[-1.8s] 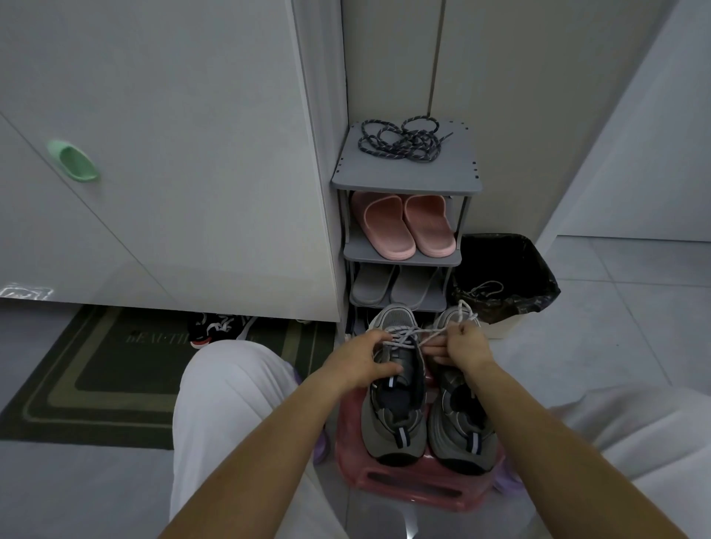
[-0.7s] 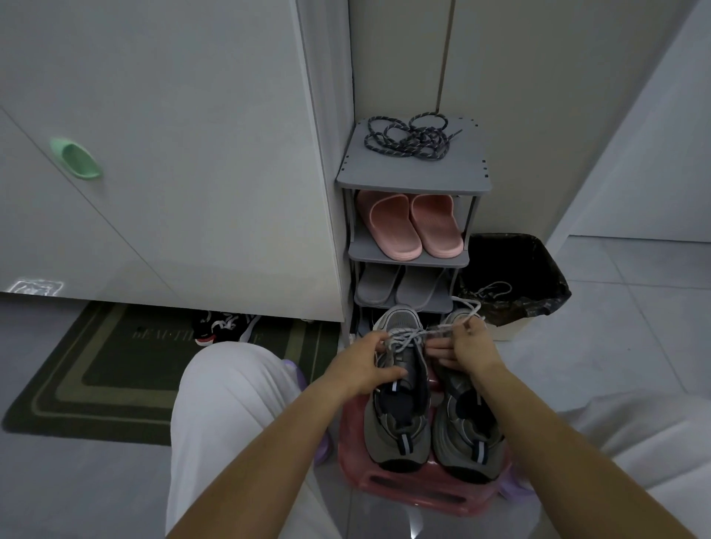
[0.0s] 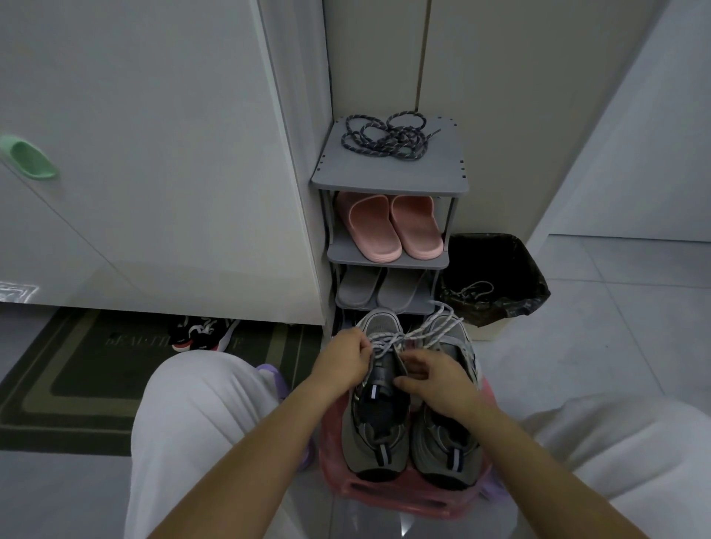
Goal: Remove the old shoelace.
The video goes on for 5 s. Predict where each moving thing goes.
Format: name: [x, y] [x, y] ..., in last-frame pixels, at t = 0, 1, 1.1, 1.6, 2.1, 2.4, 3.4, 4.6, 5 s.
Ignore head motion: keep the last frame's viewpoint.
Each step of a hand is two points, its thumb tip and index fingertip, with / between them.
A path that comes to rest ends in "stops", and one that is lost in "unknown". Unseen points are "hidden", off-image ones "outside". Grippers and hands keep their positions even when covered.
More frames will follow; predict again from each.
left hand: [369, 343]/[366, 347] [368, 345]/[356, 355] [363, 341]/[351, 352] [361, 342]/[351, 352] [364, 331]/[362, 324] [358, 340]/[364, 340] [343, 338]/[348, 325] [316, 328]/[316, 329] [361, 339]/[365, 337]

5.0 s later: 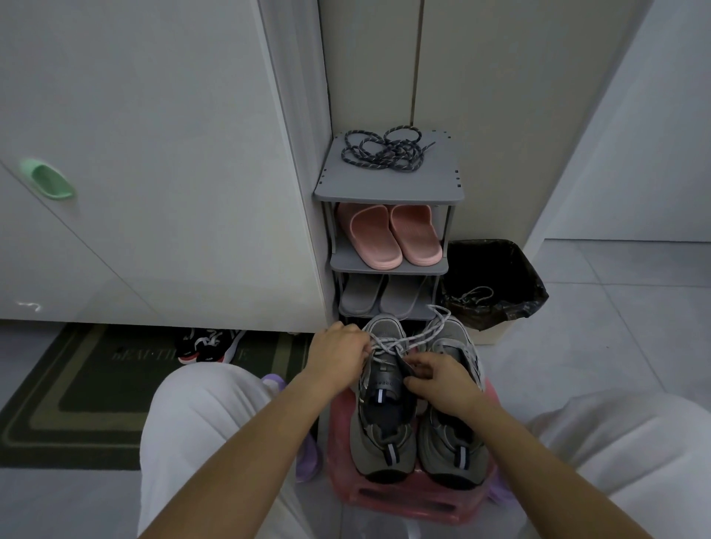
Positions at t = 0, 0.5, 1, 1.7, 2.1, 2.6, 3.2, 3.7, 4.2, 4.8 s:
left hand: [366, 344]/[369, 342] [368, 350]/[372, 344] [350, 348]/[364, 347] [387, 359]/[376, 339] [389, 363]/[373, 356] [390, 363]/[374, 356] [390, 364]/[369, 363] [387, 362]/[371, 357] stops
right hand: [404, 383]/[399, 358] [406, 381]/[401, 355] [404, 381]/[401, 356] [421, 350]/[417, 356] [405, 344]/[408, 356] [404, 340]/[413, 348] [414, 330]/[413, 340] [414, 329]/[414, 340] [403, 330]/[410, 341] [400, 344]/[410, 355]

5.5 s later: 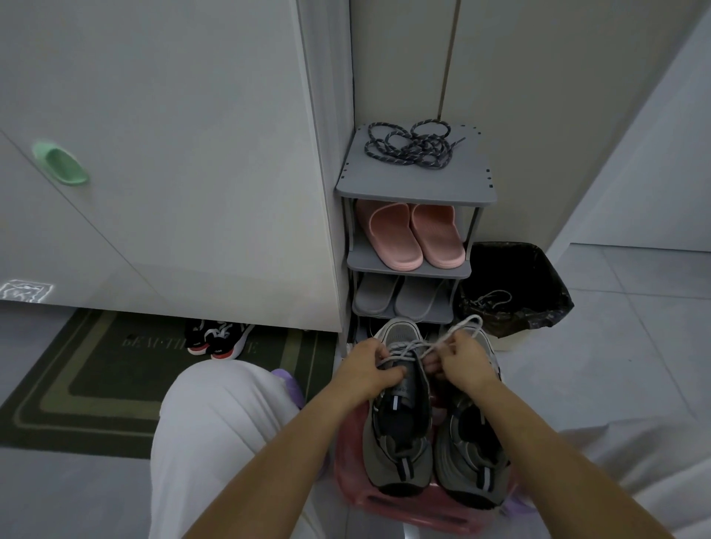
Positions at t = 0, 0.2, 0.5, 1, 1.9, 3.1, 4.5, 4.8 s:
left hand: [405, 368]/[389, 359] [405, 368]/[389, 359] [405, 367]/[388, 358] [405, 366]/[388, 357] [406, 367]/[392, 340] [406, 368]/[393, 340] [392, 357]/[389, 356] [383, 334]/[381, 341]
right hand: [439, 343]/[440, 350] [428, 349]/[430, 350] [432, 344]/[431, 349] [431, 342]/[432, 351] [433, 342]/[437, 353] [425, 351]/[432, 359] [423, 391]/[412, 372] [423, 392]/[415, 371]

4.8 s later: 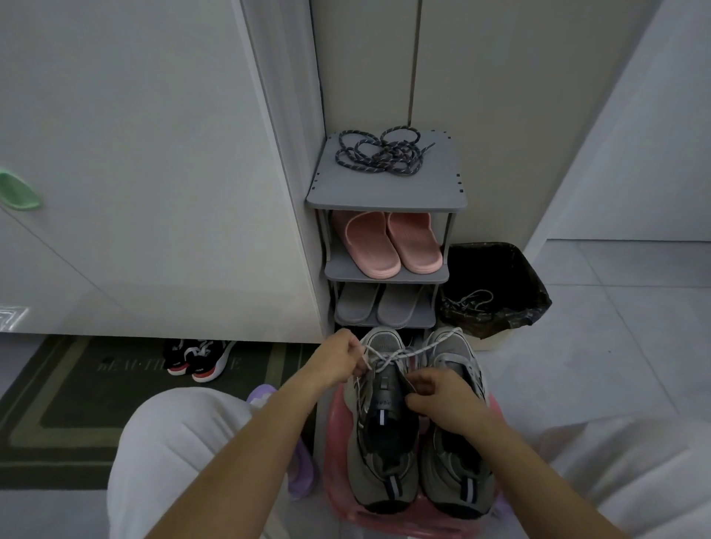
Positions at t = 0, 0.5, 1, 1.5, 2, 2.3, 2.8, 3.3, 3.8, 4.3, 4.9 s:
light grey shoelace: [398, 355] [396, 355] [395, 353] [393, 355] [388, 354] [380, 355] [392, 358] stops
left hand: [363, 345]/[361, 352] [354, 342]/[354, 351] [353, 343]/[353, 353] [363, 356]/[355, 365] [372, 365]/[366, 369] [340, 329]/[339, 338] [366, 362]/[367, 361] [344, 344]/[343, 345] [368, 356]/[361, 357] [360, 355]/[361, 346] [335, 343]/[337, 342]

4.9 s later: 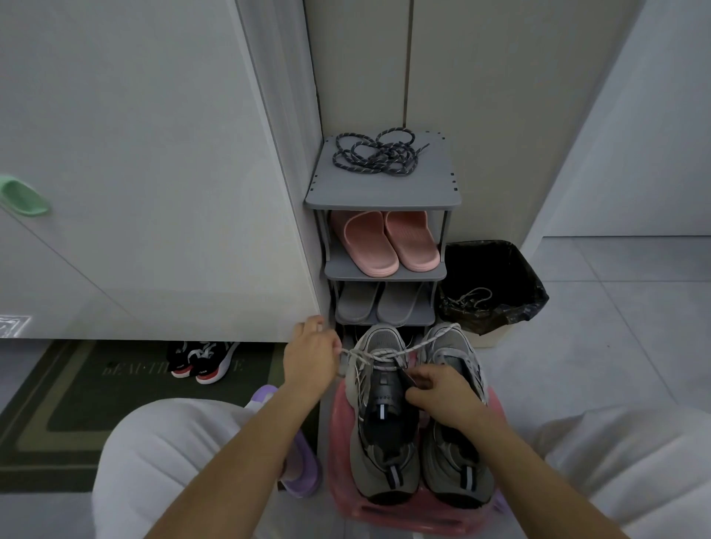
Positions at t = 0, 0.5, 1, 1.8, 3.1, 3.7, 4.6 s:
light grey shoelace: [390, 355] [392, 353] [396, 353] [394, 351] [386, 346] [389, 342] [395, 331]
left hand: [336, 340]/[338, 340] [349, 343]/[349, 350] [371, 355]/[365, 359] [366, 350]/[368, 343] [387, 365]/[376, 349] [387, 366]/[375, 349] [391, 369]/[378, 359]
right hand: [407, 393]/[396, 375] [406, 393]/[395, 376] [405, 392]/[397, 373] [401, 363]/[404, 378] [394, 335]/[401, 339] [395, 340]/[405, 344] [407, 314]/[420, 325]

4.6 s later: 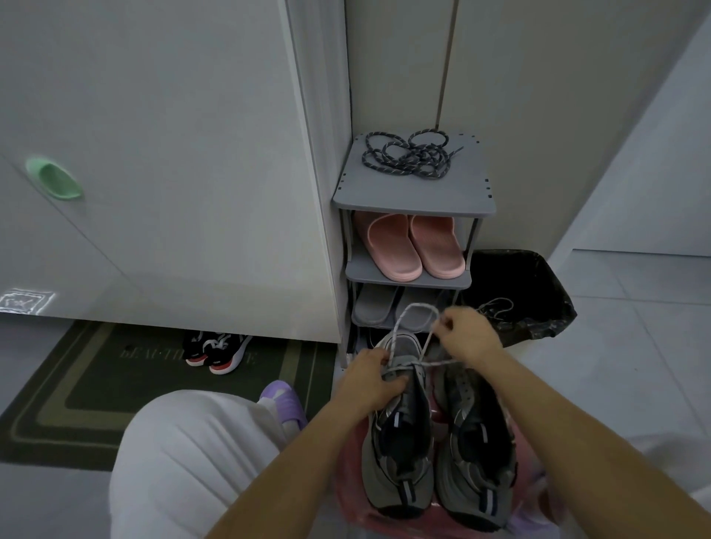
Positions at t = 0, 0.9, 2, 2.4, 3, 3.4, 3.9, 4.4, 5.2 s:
light grey shoelace: [417, 339] [419, 338] [421, 353] [414, 356] [413, 352] [416, 359] [396, 362] [412, 360] [405, 357]
left hand: [410, 378]/[396, 366] [412, 379]/[397, 373] [405, 378]/[394, 360] [407, 377]/[392, 357] [401, 363]/[390, 355] [378, 347]/[382, 353] [373, 308]/[372, 313] [380, 346]/[378, 347] [390, 350]/[386, 361]
right hand: [430, 323]/[443, 336] [427, 321]/[434, 331] [438, 326]/[443, 340] [441, 336]/[444, 346] [431, 330]/[436, 346] [403, 393]/[422, 393] [418, 393]/[414, 391] [420, 394]/[417, 396] [416, 396]/[410, 387]

